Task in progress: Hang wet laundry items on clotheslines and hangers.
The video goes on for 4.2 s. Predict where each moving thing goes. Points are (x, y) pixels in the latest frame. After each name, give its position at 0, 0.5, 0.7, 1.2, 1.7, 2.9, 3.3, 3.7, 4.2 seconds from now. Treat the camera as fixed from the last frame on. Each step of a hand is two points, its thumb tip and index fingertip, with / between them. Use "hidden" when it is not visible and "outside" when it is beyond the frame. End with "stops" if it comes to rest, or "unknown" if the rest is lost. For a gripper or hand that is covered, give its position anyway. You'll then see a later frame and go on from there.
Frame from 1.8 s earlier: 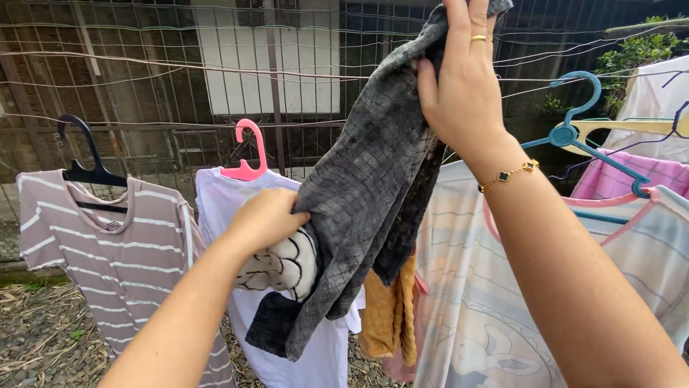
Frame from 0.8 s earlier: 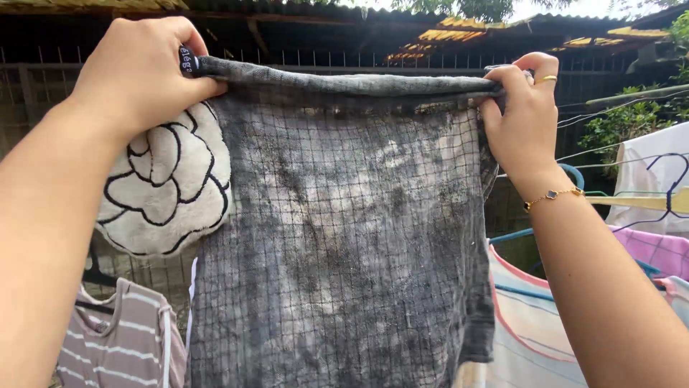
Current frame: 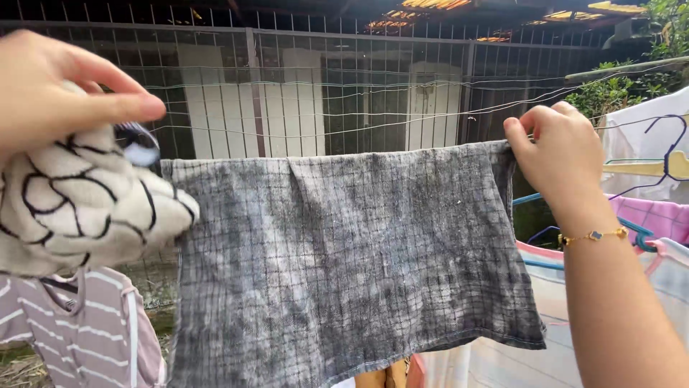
dark gray checked towel: (350, 259) (375, 233) (382, 248) outside stops
white flower-shaped hand towel: (86, 205) (144, 260) (151, 307) outside outside outside outside outside outside
left hand: (165, 118)/(151, 113) (199, 169)/(194, 163) (199, 172)/(169, 152) outside/(15, 336) outside unknown
right hand: (501, 128)/(518, 136) (542, 143)/(557, 136) (524, 153)/(544, 134) outside outside outside outside outside outside

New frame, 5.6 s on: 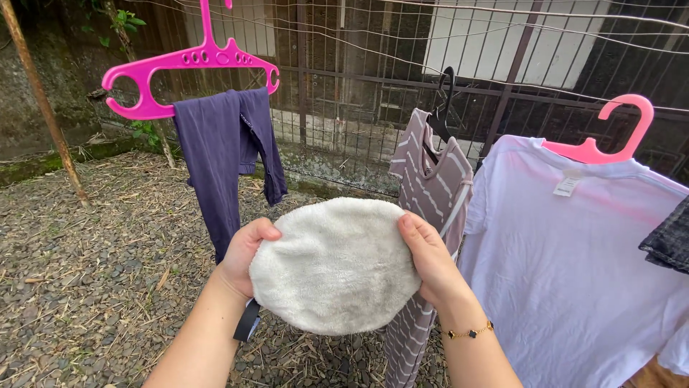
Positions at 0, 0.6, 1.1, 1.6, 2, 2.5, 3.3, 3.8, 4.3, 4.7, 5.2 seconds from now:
white flower-shaped hand towel: (336, 265) (368, 203) (390, 174) (390, 179) (402, 194) (399, 196) (405, 250) (394, 217) (392, 231) (390, 237) (363, 200)
left hand: (275, 233)/(314, 229) (318, 197)/(331, 172) (329, 139)/(342, 139) (331, 159)/(341, 148) (341, 183)/(359, 159) (333, 175)/(352, 157) (374, 228)/(387, 190) (377, 171)/(384, 170) (356, 149)/(382, 172) (357, 155)/(380, 176) (356, 154)/(371, 154)
right hand: (405, 216)/(381, 218) (436, 152)/(414, 155) (462, 127)/(437, 132) (463, 134)/(442, 139) (476, 137)/(453, 143) (475, 137)/(449, 143) (413, 185)/(397, 193) (450, 154)/(434, 144) (455, 147)/(437, 152) (460, 149)/(436, 161) (434, 186)/(458, 153)

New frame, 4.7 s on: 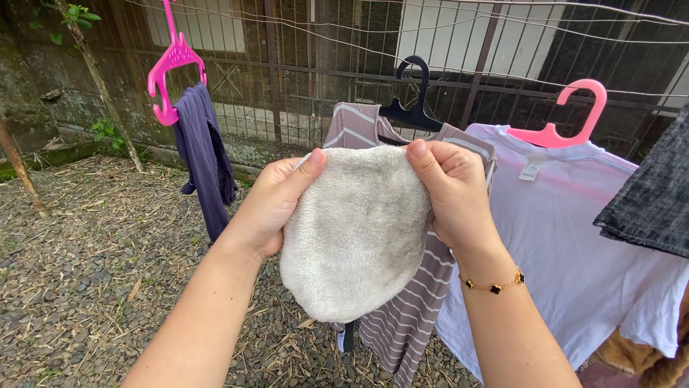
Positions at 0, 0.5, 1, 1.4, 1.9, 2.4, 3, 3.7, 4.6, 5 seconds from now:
white flower-shaped hand towel: (355, 232) (330, 197) (389, 195) (493, 152) (513, 74) (518, 21) (498, 82) (489, 108) (487, 42) (487, 42)
left hand: (319, 154)/(344, 173) (320, 152)/(336, 151) (325, 160)/(316, 147) (414, 181)/(457, 135) (500, 43)/outside (480, 6)/outside (462, 65)/(485, 13) (450, 77)/(447, 66) (426, 73)/(420, 22) (328, 107)/(318, 77)
right hand: (418, 144)/(397, 157) (397, 181)/(420, 147) (449, 154)/(428, 146) (549, 81)/(558, 56) (606, 58)/(607, 54) outside (581, 3)/(589, 10) (550, 77)/(561, 91) (587, 101)/(608, 67) (551, 146)/(545, 137)

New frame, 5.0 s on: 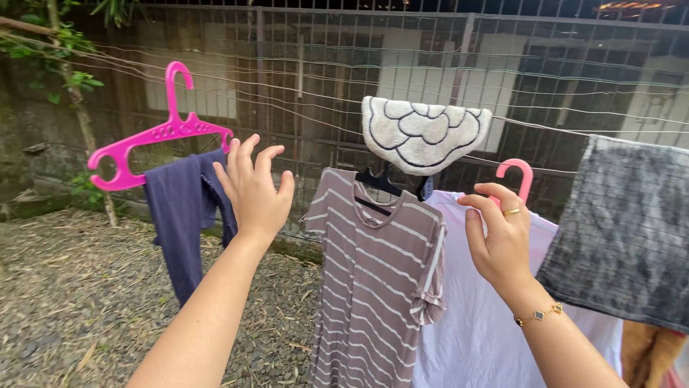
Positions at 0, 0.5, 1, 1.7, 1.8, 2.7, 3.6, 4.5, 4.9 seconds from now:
magenta hanger with navy pants: (181, 189) (155, 224) (186, 192) (227, 240) (227, 240) (227, 240) (227, 240) hidden hidden
white T-shirt on pink hanger: (490, 307) (490, 307) (490, 307) (490, 307) (490, 307) (490, 307) (515, 297) (518, 288) hidden
left hand: (288, 175)/(279, 150) (158, 178)/(156, 140) (259, 192)/(265, 168) (397, 303)/(380, 310) (431, 328)/(426, 332) (471, 226)/(451, 188) (460, 219)/(446, 228) outside unknown
right hand: (470, 210)/(464, 203) (260, 202)/(258, 183) (262, 199)/(275, 176) (485, 359)/(475, 384) outside (555, 374)/(548, 326) (568, 244)/(581, 245) outside unknown

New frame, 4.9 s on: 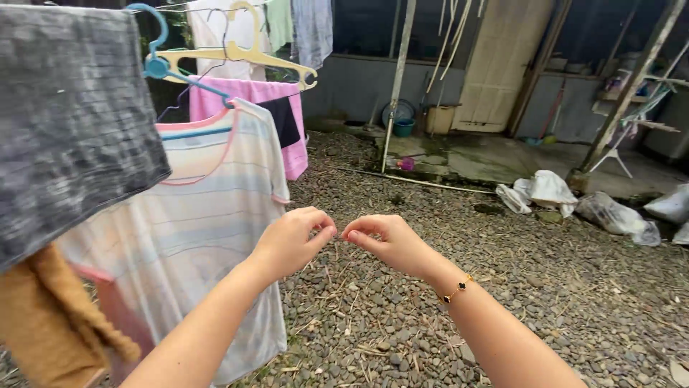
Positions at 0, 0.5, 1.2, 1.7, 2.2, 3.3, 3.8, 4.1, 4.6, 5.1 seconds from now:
left hand: (332, 228)/(328, 228) (480, 190)/(471, 195) (526, 102)/(523, 108) (526, 86)/(527, 89) (526, 73)/(528, 77) (634, 36)/(630, 41) (645, 41)/(642, 45) (657, 41)/(655, 46) (685, 37)/(685, 41) outside
right hand: (351, 235)/(345, 233) (487, 192)/(479, 195) (532, 106)/(530, 106) (550, 87)/(546, 94) (542, 77)/(543, 78) (638, 39)/(637, 42) (649, 43)/(648, 46) (660, 44)/(660, 47) (688, 42)/outside outside

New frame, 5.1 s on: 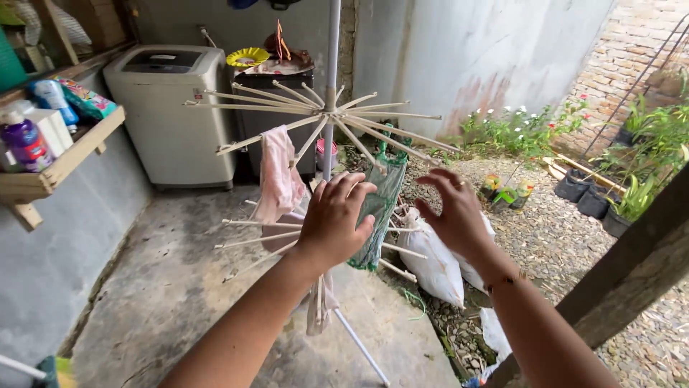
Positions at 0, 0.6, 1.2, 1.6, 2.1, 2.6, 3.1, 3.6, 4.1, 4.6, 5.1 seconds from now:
green and gray small garment: (379, 205) (379, 205) (379, 205) (374, 225) (416, 224) (379, 258) (360, 263) (315, 288) (298, 304) (312, 312) (306, 294)
small pale pink cloth: (320, 302) (320, 302) (320, 302) (320, 302) (320, 302) (320, 302) (320, 302) (320, 302) (341, 293) (346, 287) (343, 296)
left hand: (372, 218)/(372, 191) (385, 194)/(386, 176) (289, 172)/(300, 168) (361, 182)/(358, 180) (399, 209)/(386, 135) (373, 167)/(385, 167) (351, 309)/(373, 285) (281, 247)/(310, 249) (307, 279)/(304, 278) (314, 290)/(315, 294) (306, 271)/(318, 275)
right hand: (416, 204)/(418, 184) (391, 202)/(401, 205) (409, 173)/(399, 155) (391, 169)/(395, 167) (441, 92)/(428, 86) (389, 227)/(396, 189) (356, 226)/(364, 238) (330, 217)/(326, 232) (355, 287)/(348, 264) (348, 295)/(351, 280) (320, 270)/(306, 253)

